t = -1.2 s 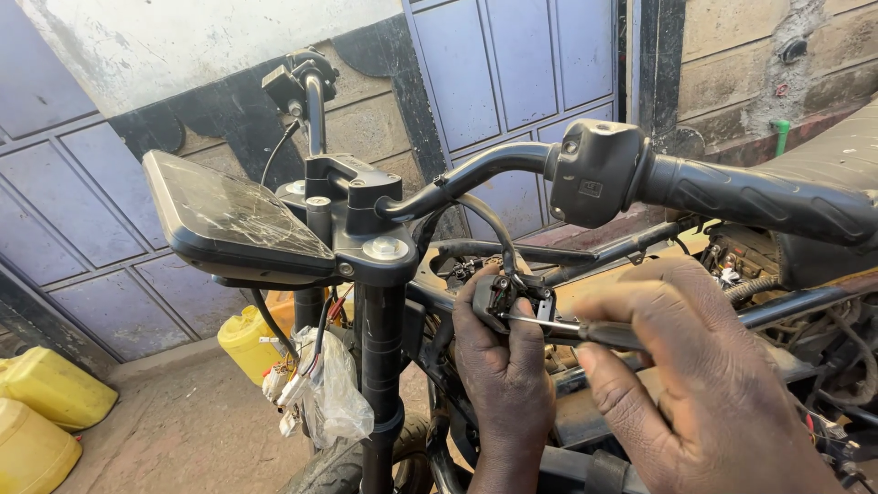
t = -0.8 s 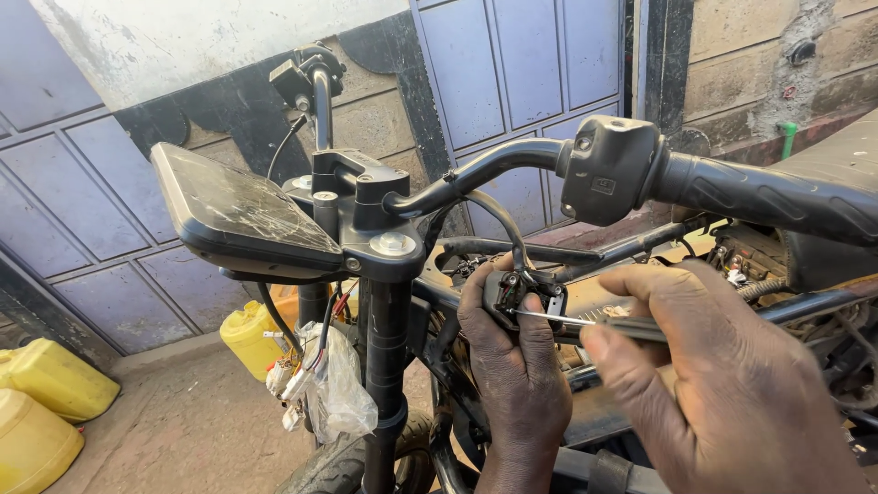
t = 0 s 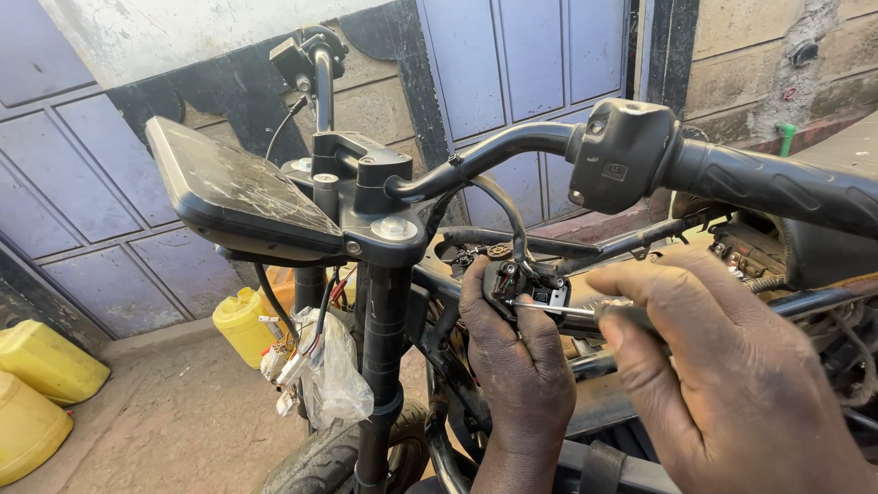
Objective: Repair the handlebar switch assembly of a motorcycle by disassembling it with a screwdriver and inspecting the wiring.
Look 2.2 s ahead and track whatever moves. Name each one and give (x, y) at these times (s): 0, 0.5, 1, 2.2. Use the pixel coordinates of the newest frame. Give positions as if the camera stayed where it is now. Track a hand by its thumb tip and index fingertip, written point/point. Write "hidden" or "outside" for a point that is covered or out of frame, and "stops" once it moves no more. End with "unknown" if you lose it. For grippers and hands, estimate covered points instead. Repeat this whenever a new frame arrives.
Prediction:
black-handled screwdriver: (601, 314) (599, 323) hidden (648, 306)
left hand: (519, 302)/(480, 260) (513, 301)/(476, 261) (518, 302)/(475, 262) (541, 305)/(488, 258)
right hand: (612, 323)/(594, 282) (607, 338)/(591, 293) (532, 311)/(518, 298) (619, 309)/(621, 320)

